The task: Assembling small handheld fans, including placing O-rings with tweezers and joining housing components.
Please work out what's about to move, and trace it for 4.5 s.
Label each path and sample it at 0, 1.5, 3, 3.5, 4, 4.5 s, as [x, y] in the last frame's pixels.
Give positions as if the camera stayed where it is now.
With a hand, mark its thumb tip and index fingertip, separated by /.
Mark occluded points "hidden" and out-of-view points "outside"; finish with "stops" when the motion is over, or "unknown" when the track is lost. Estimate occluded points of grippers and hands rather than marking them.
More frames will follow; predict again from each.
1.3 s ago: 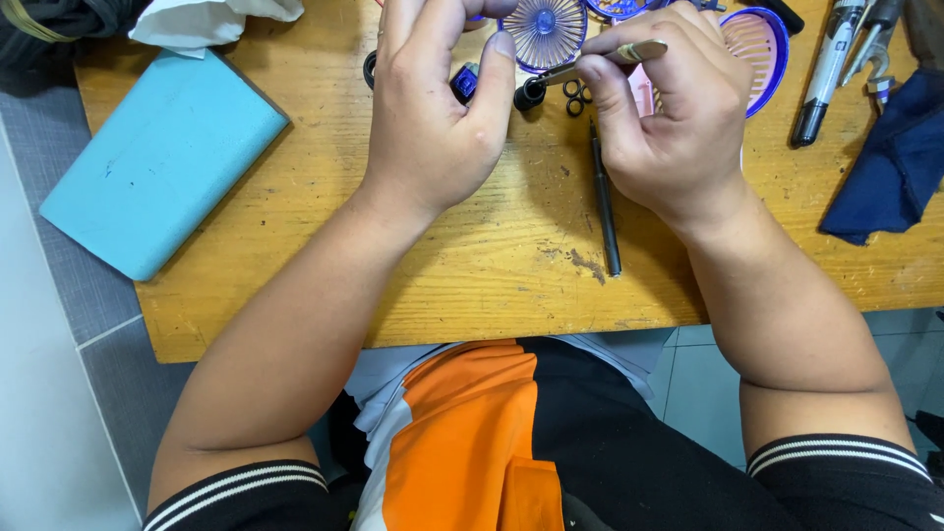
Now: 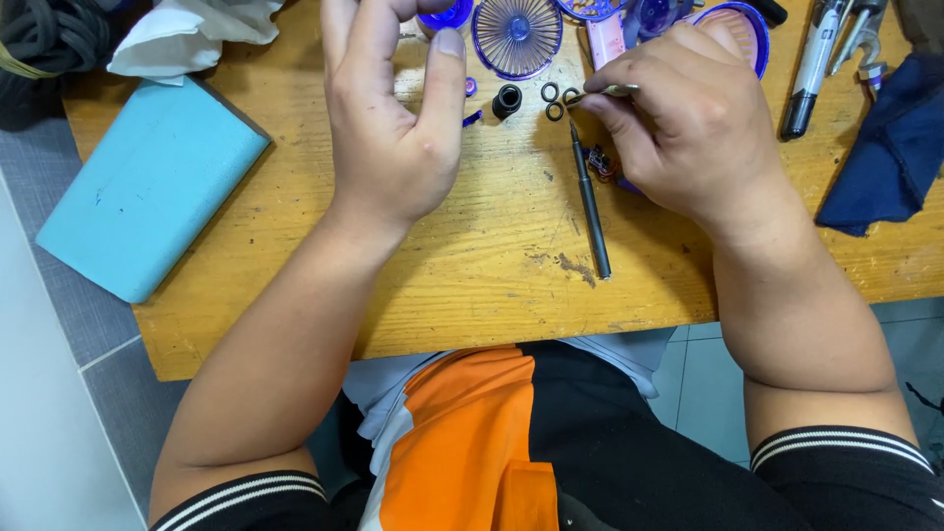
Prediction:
metal tweezers: [605, 93] [597, 105] [578, 84] [734, 54] [691, 154] [667, 210]
small blue motor body: [435, 96] [435, 96] [435, 96] [436, 88] [437, 81] [437, 76]
purple battery with wired circuit board: [619, 177] [619, 177] [619, 177] [619, 177] [631, 175] [641, 164]
small black O-ring: [572, 97] [550, 90] hidden hidden hidden hidden
small black O-ring: [555, 111] [555, 107] [546, 85] stops
left hand: [442, 37]/[449, 21] [454, 44]/[450, 45] [464, 50]/[467, 36] [448, 59]/[425, 77] [442, 58]/[430, 49] [448, 93]/[429, 69]
right hand: [585, 87]/[594, 89] [578, 95]/[587, 101] [559, 77]/[573, 76] [746, 42]/[721, 21] [643, 216]/[647, 203] [686, 214]/[693, 192]

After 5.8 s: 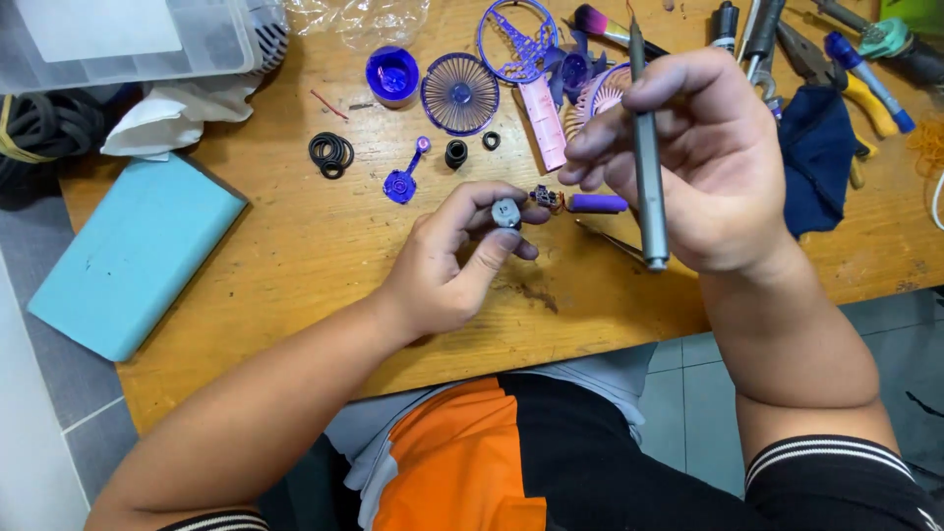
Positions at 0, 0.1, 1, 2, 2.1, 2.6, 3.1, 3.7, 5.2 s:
gray precision screwdriver: [646, 148] [652, 161] [631, 234] [626, 175] [623, 166] [618, 158] [618, 153] [631, 172] [636, 199]
left hand: [509, 234]/[520, 201] [513, 231]/[524, 197] [510, 222]/[519, 179] [511, 223]/[521, 193] [510, 225]/[519, 194] [507, 230]/[521, 202] [508, 230]/[521, 204] [508, 230]/[524, 194] [511, 233]/[529, 201]
right hand: [602, 171]/[637, 101] [604, 157]/[621, 128] [565, 243]/[565, 211] [552, 195]/[565, 190] [549, 187]/[560, 184] [553, 182]/[560, 176] [557, 173]/[566, 172] [556, 190]/[570, 185] [557, 210]/[569, 204]

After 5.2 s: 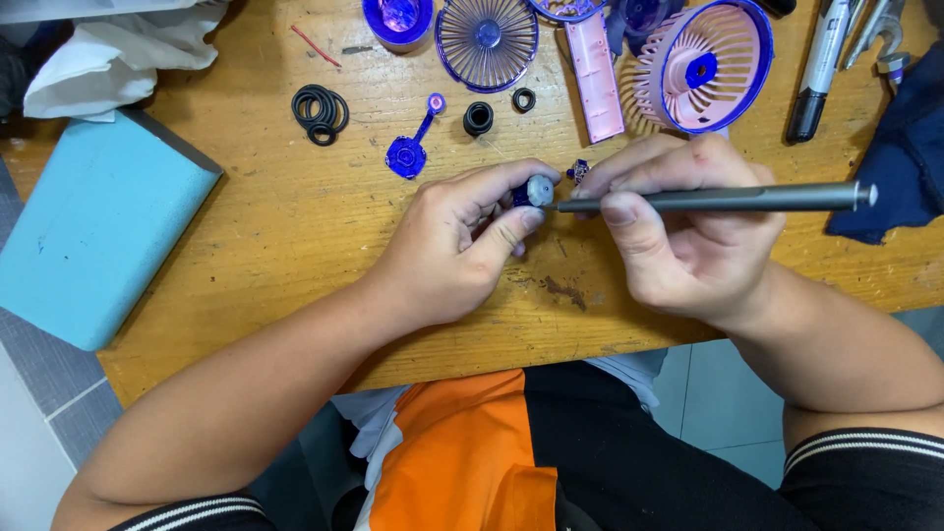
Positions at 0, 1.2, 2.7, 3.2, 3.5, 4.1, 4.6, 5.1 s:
gray precision screwdriver: [711, 199] [771, 245] [726, 322] [707, 348] [701, 359] [783, 291] [678, 202] [688, 187]
small blue motor body: [525, 193] [538, 194] [531, 233] [532, 240] [533, 244] [546, 240] [540, 234] [548, 230]
gray motor end cap: [540, 190] [548, 198] [549, 241] [550, 249] [552, 255] [567, 249] [565, 232] [570, 224]
left hand: [533, 217]/[558, 177] [536, 223]/[571, 170] [546, 259]/[558, 225] [544, 270]/[559, 227] [545, 275]/[562, 236] [555, 280]/[571, 228] [561, 264]/[550, 212] [550, 255]/[546, 208]
right hand: [602, 202]/[616, 194] [686, 243]/[693, 199] [626, 305]/[636, 280] [629, 342]/[639, 306] [633, 356]/[642, 320] [714, 292]/[694, 269] [581, 258]/[632, 231] [574, 237]/[636, 231]

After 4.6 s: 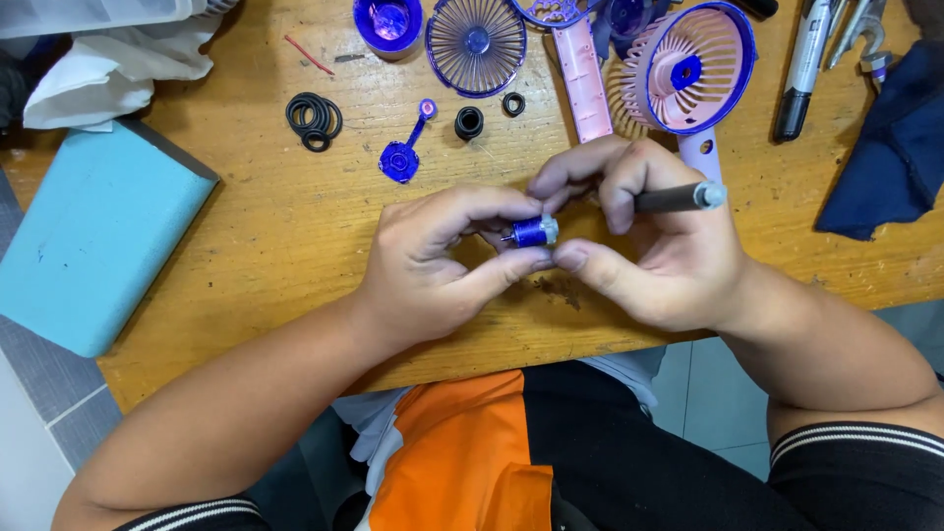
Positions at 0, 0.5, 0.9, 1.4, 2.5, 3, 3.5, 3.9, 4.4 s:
gray precision screwdriver: [661, 199] [671, 185] [694, 156] [580, 171] [690, 162] [667, 155] [662, 169] [669, 173] [665, 164]
small blue motor body: [528, 233] [536, 229] [525, 232] [504, 208] [542, 221] [534, 247] [529, 237] [527, 230] [524, 223]
gray motor end cap: [550, 230] [555, 222] [580, 194] [547, 189] hidden [537, 185] [537, 185] hidden hidden
left hand: [550, 262]/[537, 211] [539, 253]/[533, 207] [535, 252]/[528, 211] [507, 228]/[501, 193] [513, 240]/[555, 182] [523, 265]/[554, 225] [511, 250]/[550, 213] [512, 246]/[549, 206] [516, 246]/[546, 193]
right hand: [568, 255]/[617, 229] [561, 236]/[621, 229] [584, 192]/[640, 205] [549, 194]/[567, 178] [569, 211]/[637, 222] [564, 225]/[629, 223] [559, 225]/[626, 231] [560, 220]/[627, 233] [547, 211]/[630, 231]

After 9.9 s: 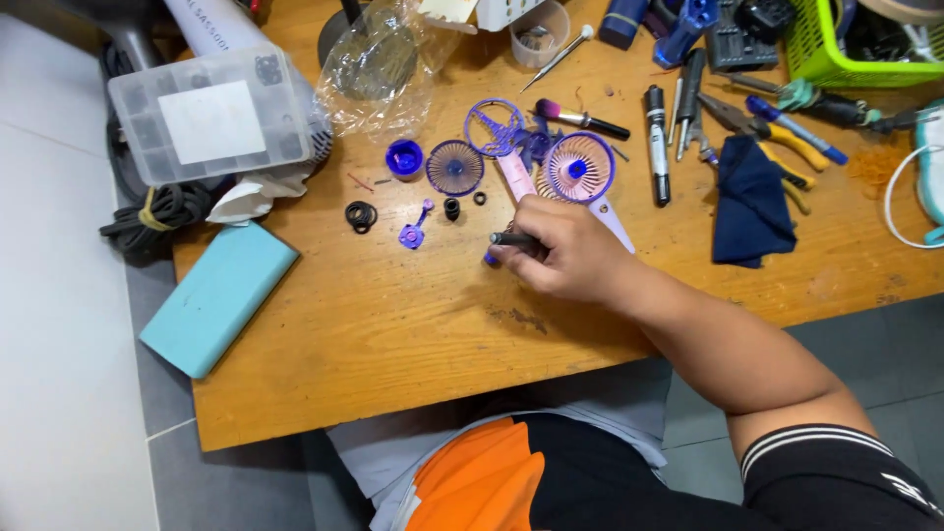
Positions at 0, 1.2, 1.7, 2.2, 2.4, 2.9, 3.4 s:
gray precision screwdriver: [519, 240] [509, 250] [509, 241] [545, 304] [536, 314] [541, 287] [541, 287]
right hand: [487, 252]/[520, 257] [489, 255]/[524, 260] [488, 251]/[521, 254] [561, 314]/[535, 291] [542, 317]/[525, 304] outside/[924, 12] [942, 22]/[925, 16]

